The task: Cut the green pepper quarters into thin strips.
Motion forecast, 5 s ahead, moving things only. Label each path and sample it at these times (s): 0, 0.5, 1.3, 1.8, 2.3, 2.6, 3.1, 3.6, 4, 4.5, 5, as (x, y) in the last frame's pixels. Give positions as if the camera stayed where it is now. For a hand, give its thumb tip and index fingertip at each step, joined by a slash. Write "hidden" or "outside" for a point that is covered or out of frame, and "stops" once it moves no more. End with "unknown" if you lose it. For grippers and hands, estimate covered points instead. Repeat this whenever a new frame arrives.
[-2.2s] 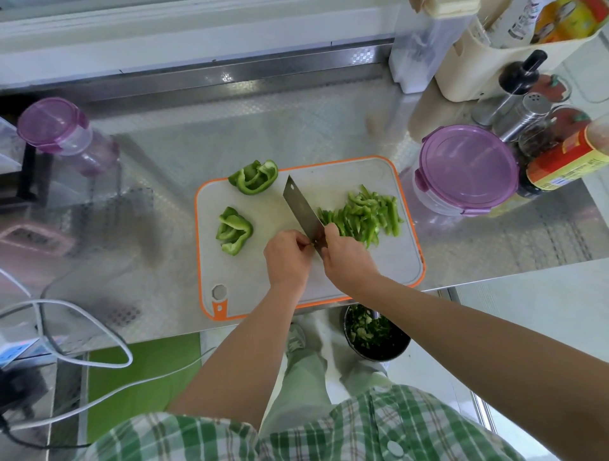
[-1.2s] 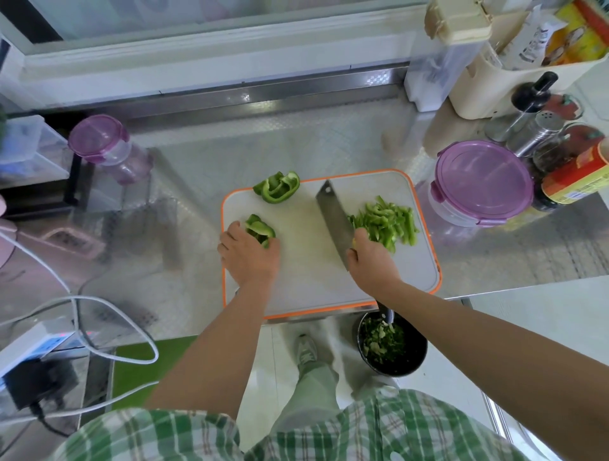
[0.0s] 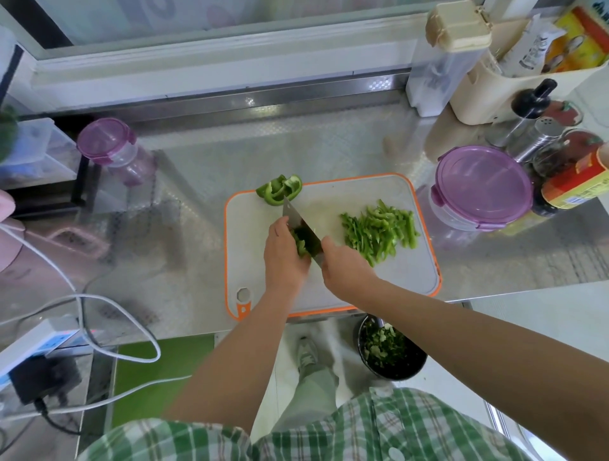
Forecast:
steel kitchen cleaver: (305, 234) (300, 226) (344, 214) (330, 222) (315, 225) (332, 217) (320, 226) (323, 218) (310, 228) stops
green pepper quarter: (299, 241) (284, 249) (270, 248) stops
small green pepper piece: hidden hidden (307, 233) (325, 250) (324, 250) (324, 252) (321, 253) stops
left hand: (303, 249)/(288, 220) (292, 263)/(274, 227) (309, 237)/(297, 231) (321, 249)/(317, 261) (320, 249)/(314, 257) (320, 250)/(312, 256) (317, 251)/(311, 257) (319, 254)/(312, 260) (318, 254)/(311, 260) stops
right hand: (328, 259)/(328, 254) (321, 252)/(323, 239) (356, 243)/(366, 241) (350, 251)/(354, 248) (355, 261)/(342, 250) (349, 245)/(353, 242) (346, 254)/(345, 251) (342, 247)/(345, 242) (345, 255)/(336, 247) (336, 250)/(341, 245) (338, 253)/(338, 246)

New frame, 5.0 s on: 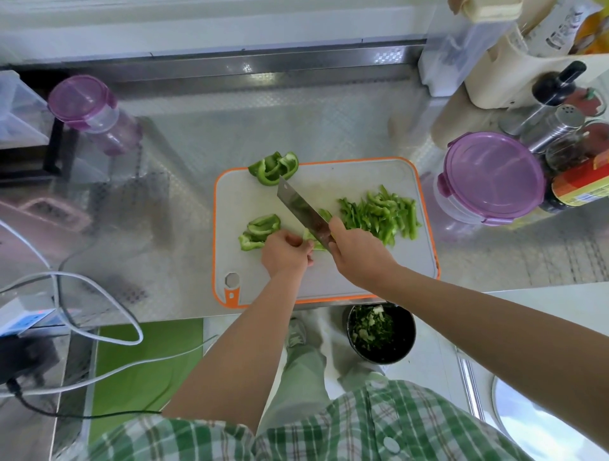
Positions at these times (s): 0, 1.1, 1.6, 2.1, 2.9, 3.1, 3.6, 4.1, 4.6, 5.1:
left hand: (310, 241)/(301, 245) (307, 245)/(301, 244) (305, 244)/(303, 245) (303, 243)/(305, 245) (303, 245)/(306, 246) (303, 246)/(306, 247) (302, 246)/(309, 248) (300, 245)/(307, 250) (301, 244)/(305, 248) (301, 246)/(308, 258)

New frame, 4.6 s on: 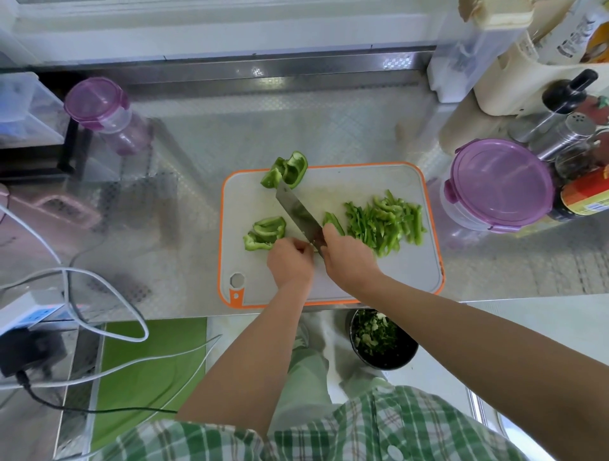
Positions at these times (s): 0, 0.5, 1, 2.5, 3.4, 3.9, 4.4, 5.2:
steel kitchen cleaver: (302, 218) (308, 221) (308, 221) (344, 216) (329, 221) (322, 220) (315, 221) (319, 214)
green pepper quarter: (265, 233) (265, 233) (265, 233) (270, 232) (314, 243) (313, 238) (313, 241) (314, 243)
left hand: (305, 246)/(310, 251) (305, 249)/(312, 261) (307, 248)/(314, 254) (255, 226)/(243, 220) (315, 240)/(299, 232) (317, 235)/(303, 231) (316, 230)/(306, 233) (314, 237)/(306, 236)
right hand: (327, 245)/(331, 241) (332, 249)/(338, 245) (334, 251)/(337, 247) (359, 246)/(364, 245) (348, 251)/(355, 251) (348, 250)/(350, 244) (349, 253)/(342, 243) (345, 246)/(348, 243)

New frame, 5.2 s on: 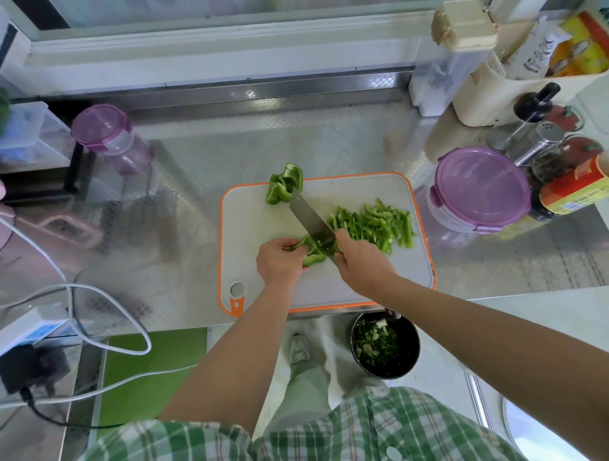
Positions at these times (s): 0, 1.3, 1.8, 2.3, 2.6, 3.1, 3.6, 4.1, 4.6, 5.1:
steel kitchen cleaver: (313, 222) (303, 230) (306, 222) (295, 230) (306, 217) (302, 231) (303, 224) (297, 228) (298, 224) (294, 229)
green pepper quarter: (310, 251) (309, 255) (299, 249) (300, 250) (298, 254) (304, 256) (300, 254) (298, 252) (293, 252) (293, 256)
left hand: (310, 244)/(302, 244) (304, 252)/(301, 247) (298, 248)/(289, 243) (298, 249)/(289, 244) (303, 251)/(290, 249) (303, 253)/(294, 255) (300, 252)/(288, 251) (293, 248)/(282, 248) (297, 248)/(285, 249) (294, 248)/(287, 251)
right hand: (339, 252)/(342, 248) (337, 260)/(330, 250) (328, 251)/(331, 243) (331, 263)/(321, 249) (329, 251)/(333, 241) (329, 261)/(327, 254) (323, 255)/(328, 247) (325, 259)/(322, 251) (319, 253)/(321, 241) (318, 255)/(319, 247)

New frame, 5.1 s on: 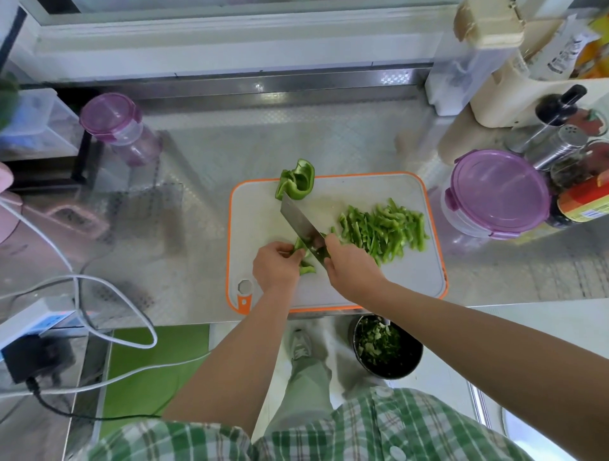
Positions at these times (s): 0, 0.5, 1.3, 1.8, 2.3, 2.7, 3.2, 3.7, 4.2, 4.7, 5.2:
steel kitchen cleaver: (304, 227) (300, 219) (316, 228) (318, 223) (311, 220) (309, 221) (314, 226) (309, 223) (310, 220) (311, 224) (309, 220)
green pepper quarter: (303, 255) (303, 252) (314, 249) (316, 249) (317, 251) (317, 252) (318, 253) (316, 251) (316, 252) (316, 253) (312, 249)
left hand: (303, 247)/(297, 249) (305, 249)/(294, 250) (318, 252)/(310, 248) (320, 254)/(311, 252) (316, 252)/(313, 256) (315, 251)/(314, 255) (314, 252)/(313, 256) (318, 251)/(315, 256) (315, 252)/(312, 252) (312, 253)/(311, 251) (318, 254)/(311, 254)
right hand: (329, 255)/(330, 247) (324, 252)/(326, 243) (339, 254)/(344, 251) (343, 254)/(346, 251) (336, 254)/(339, 247) (333, 252)/(338, 246) (336, 257)/(340, 255) (333, 253)/(337, 251) stops

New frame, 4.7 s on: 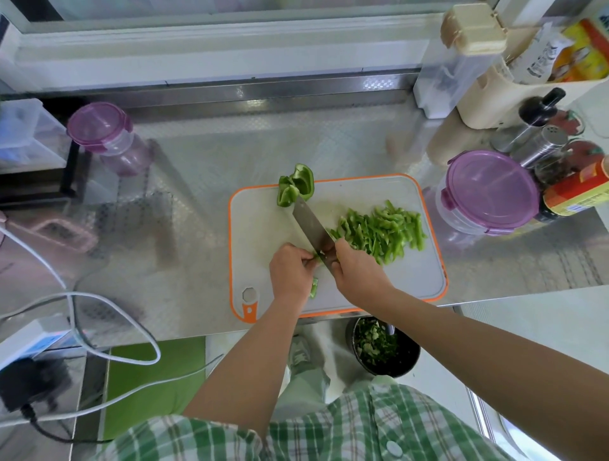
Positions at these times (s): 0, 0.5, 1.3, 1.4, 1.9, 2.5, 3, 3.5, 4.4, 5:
steel kitchen cleaver: (314, 229) (312, 224) (312, 235) (310, 231) (311, 230) (316, 230) (310, 227) (313, 231) (329, 229) (321, 233)
right hand: (336, 261)/(341, 259) (333, 258)/(340, 255) (338, 265)/(340, 263) (335, 262)/(339, 260) (336, 263)/(338, 259) (334, 263)/(341, 261) (330, 262)/(336, 259) (333, 266)/(338, 262) (348, 266)/(355, 264) (342, 266)/(347, 264)

